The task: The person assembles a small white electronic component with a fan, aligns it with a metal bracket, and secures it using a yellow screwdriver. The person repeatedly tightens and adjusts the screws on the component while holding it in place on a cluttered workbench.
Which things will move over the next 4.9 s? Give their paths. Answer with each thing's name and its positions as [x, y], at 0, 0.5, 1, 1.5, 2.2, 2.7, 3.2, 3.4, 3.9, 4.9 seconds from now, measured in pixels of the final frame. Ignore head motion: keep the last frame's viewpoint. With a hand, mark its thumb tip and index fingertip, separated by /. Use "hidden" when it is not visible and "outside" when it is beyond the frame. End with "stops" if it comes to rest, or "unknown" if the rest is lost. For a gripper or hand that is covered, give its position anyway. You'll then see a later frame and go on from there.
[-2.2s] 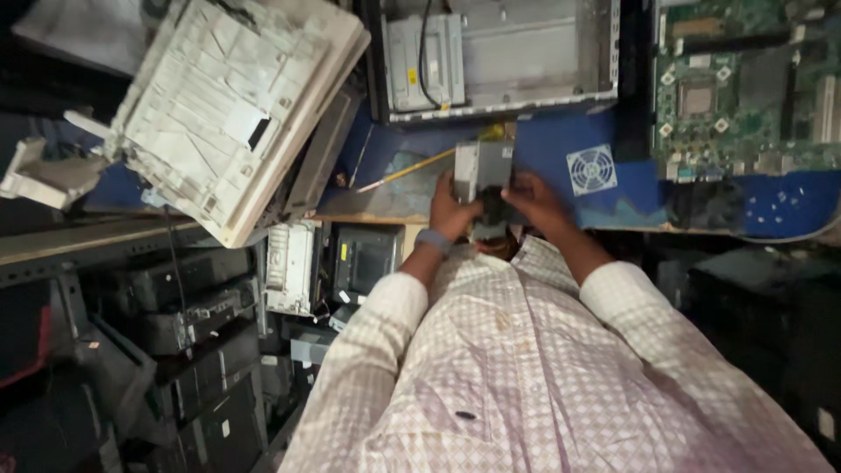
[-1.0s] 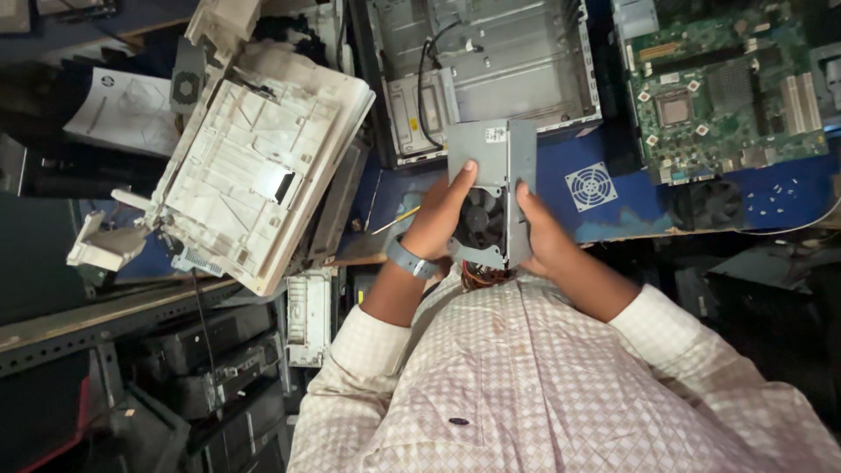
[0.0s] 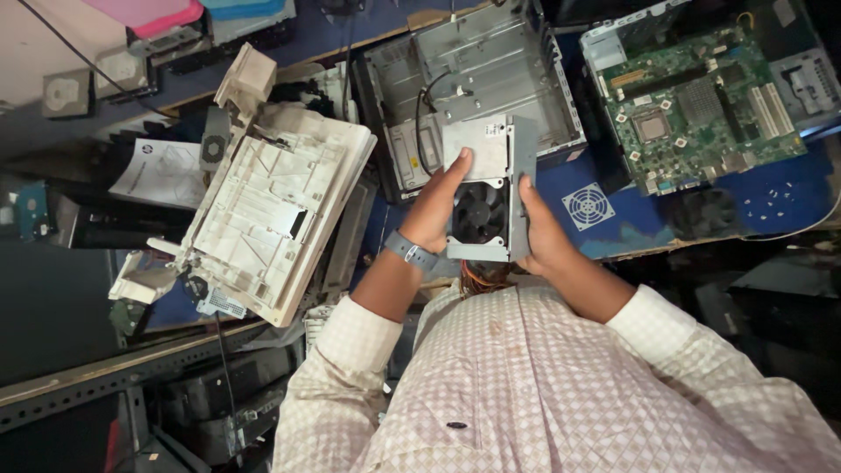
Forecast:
left hand: [465, 153]/[487, 157] [464, 160]/[481, 161] [460, 165]/[480, 165] [455, 163]/[474, 163] [455, 164]/[466, 165] [455, 164]/[467, 163] [460, 169]/[468, 167] [462, 173]/[469, 170] [457, 169]/[462, 168] [467, 177]/[486, 176]
right hand: [527, 178]/[482, 179] [519, 181]/[490, 173] [514, 182]/[491, 174] [510, 184]/[490, 175] [509, 186]/[489, 177] [511, 187]/[489, 180] [513, 187]/[486, 182] [510, 188]/[485, 182] [506, 194]/[486, 184] [531, 184]/[487, 184]

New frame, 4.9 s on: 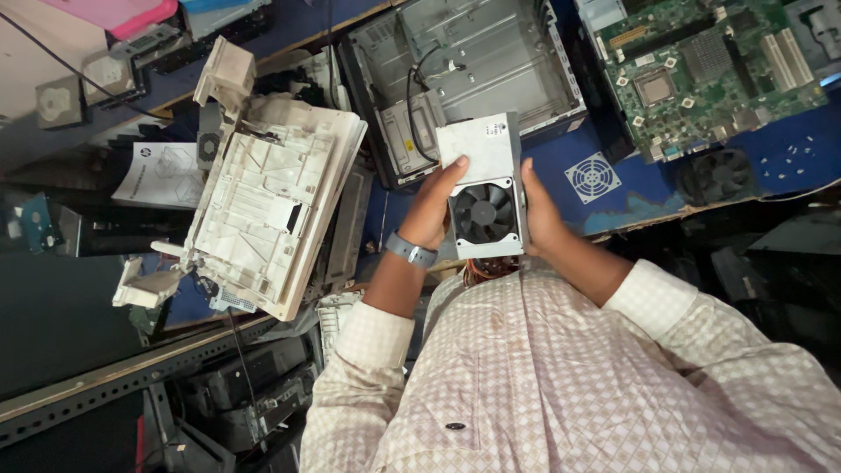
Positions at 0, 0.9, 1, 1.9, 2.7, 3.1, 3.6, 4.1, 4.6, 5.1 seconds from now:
small metal power supply with fan: [481, 187] [479, 203] [481, 203] [492, 203] [493, 224] [490, 235] [493, 231] [494, 225] [490, 224] [499, 223]
long yellow screwdriver: hidden [427, 216] [427, 216] [427, 216] [427, 216] [427, 216] [427, 216] [427, 216] [427, 216] [462, 190]
left hand: [460, 160]/[481, 157] [462, 191]/[471, 182] [466, 193]/[474, 184] [471, 189]/[476, 188] [496, 235]/[473, 200] [509, 246]/[492, 208] [470, 255]/[452, 221] [467, 252]/[442, 214] [444, 239]/[430, 209] [440, 211]/[439, 207]
right hand: [528, 161]/[483, 164] [480, 232]/[477, 219] [480, 239]/[479, 226] [500, 237]/[491, 225] [520, 233]/[521, 180] [514, 244]/[502, 204] [506, 244]/[501, 194] [344, 470]/[369, 471] [442, 472]/[473, 457] [608, 256]/[629, 262]

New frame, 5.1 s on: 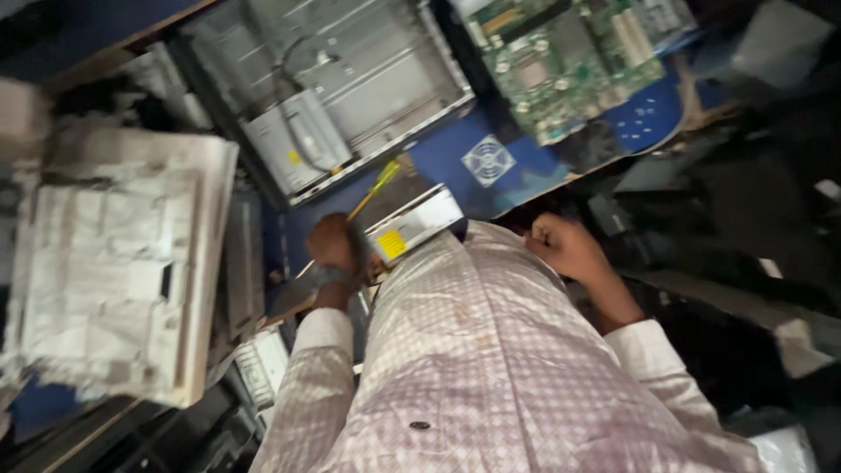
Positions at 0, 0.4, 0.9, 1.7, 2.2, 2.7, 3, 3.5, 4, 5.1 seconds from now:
long yellow screwdriver: [364, 201] [362, 211] [386, 199] [472, 195] [426, 257] [404, 294] [404, 316] [419, 286] [421, 281] [445, 280]
left hand: [347, 229]/[346, 225] [362, 236]/[351, 221] [397, 229]/[377, 221] [459, 243]/[452, 225] [401, 306]/[399, 293] [373, 336]/[371, 332] [379, 349]/[376, 344] [264, 287]/[268, 276] [279, 288]/[286, 274] [323, 275]/[330, 260]
right hand: [523, 241]/[541, 242] [662, 156]/[668, 160] [674, 111]/[682, 103] [498, 217]/[498, 214] [427, 281]/[419, 277] [405, 378]/[407, 361] [443, 323]/[441, 308] [477, 315]/[481, 289] [481, 311]/[482, 285] [505, 307]/[497, 304]

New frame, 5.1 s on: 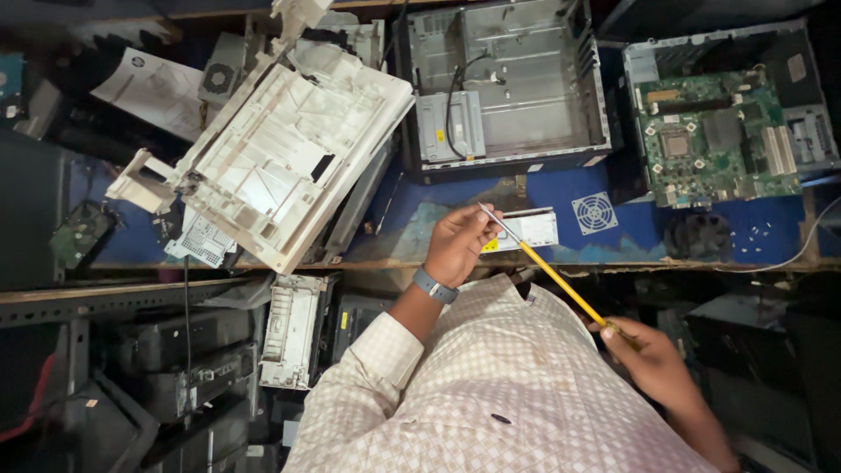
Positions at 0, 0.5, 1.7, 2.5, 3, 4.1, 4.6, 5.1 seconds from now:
long yellow screwdriver: [562, 282] [623, 292] [647, 275] [647, 274] [649, 271] [639, 239] [613, 221] [605, 217]
left hand: [479, 217]/[490, 209] [533, 264]/[530, 206] [532, 252]/[533, 220] [536, 254]/[534, 223] [536, 254]/[534, 225] [539, 255]/[538, 226] stops
right hand: [606, 334]/[593, 331] [655, 351]/[645, 348] [689, 304]/[717, 317] [690, 299]/[718, 303] [695, 298]/[720, 300] [677, 255]/[702, 258] [664, 235]/[650, 218] [650, 221]/[639, 205]

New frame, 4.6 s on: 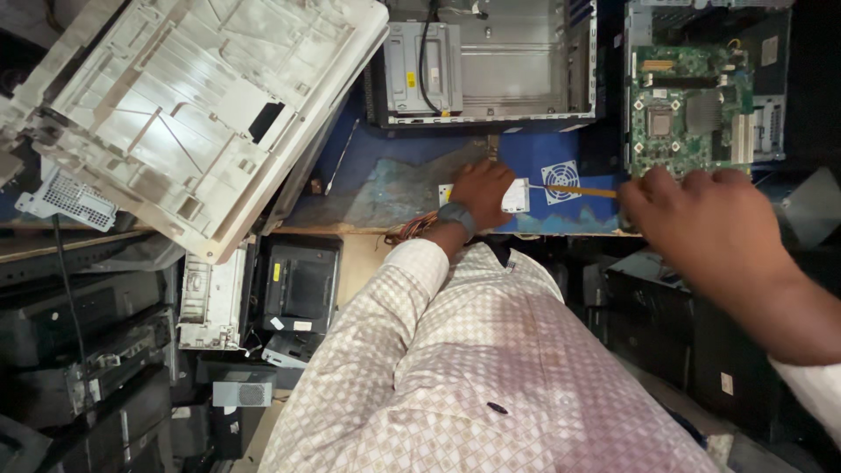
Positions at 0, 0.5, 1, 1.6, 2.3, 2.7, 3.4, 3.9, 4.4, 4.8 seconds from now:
long yellow screwdriver: [612, 194] [605, 189] [613, 181] [608, 174] [615, 188] [608, 188] [612, 182] [609, 174] [613, 184] [616, 181]
right hand: [664, 215]/[652, 195] [652, 198]/[643, 179] [648, 188]/[647, 171] [626, 176]/[654, 170] [633, 207]/[655, 194] [622, 202]/[650, 193] [647, 193]/[662, 182] [649, 191]/[660, 182] [642, 192]/[655, 193] [644, 205]/[664, 188]

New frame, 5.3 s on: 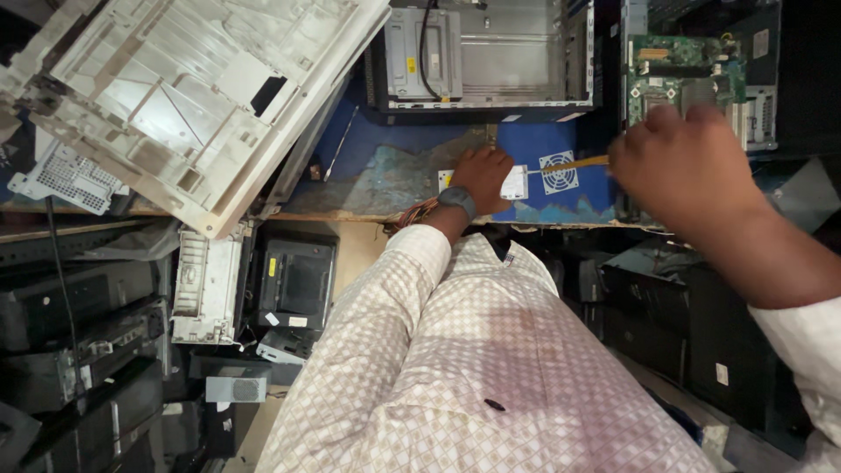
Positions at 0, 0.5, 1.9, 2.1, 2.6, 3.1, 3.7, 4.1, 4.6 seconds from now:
small metal power supply with fan: [484, 184] [483, 186] [483, 188] [483, 185] [477, 180] [511, 172] [501, 177] stops
long yellow screwdriver: [605, 159] [623, 168] [612, 163] [630, 171] [649, 244] [717, 260] [753, 234] stops
left hand: [505, 203]/[509, 167] [503, 204]/[509, 168] [505, 203]/[511, 167] [505, 203]/[510, 170] [501, 199]/[502, 166] [534, 199]/[531, 166] [525, 202]/[527, 157] stops
right hand: [639, 164]/[650, 157] [667, 177]/[671, 168] [656, 184]/[670, 178] [668, 193]/[682, 185] [627, 279]/[628, 292] [680, 269]/[680, 258] [711, 233]/[716, 234] [710, 228]/[712, 233] [716, 233]/[715, 235]

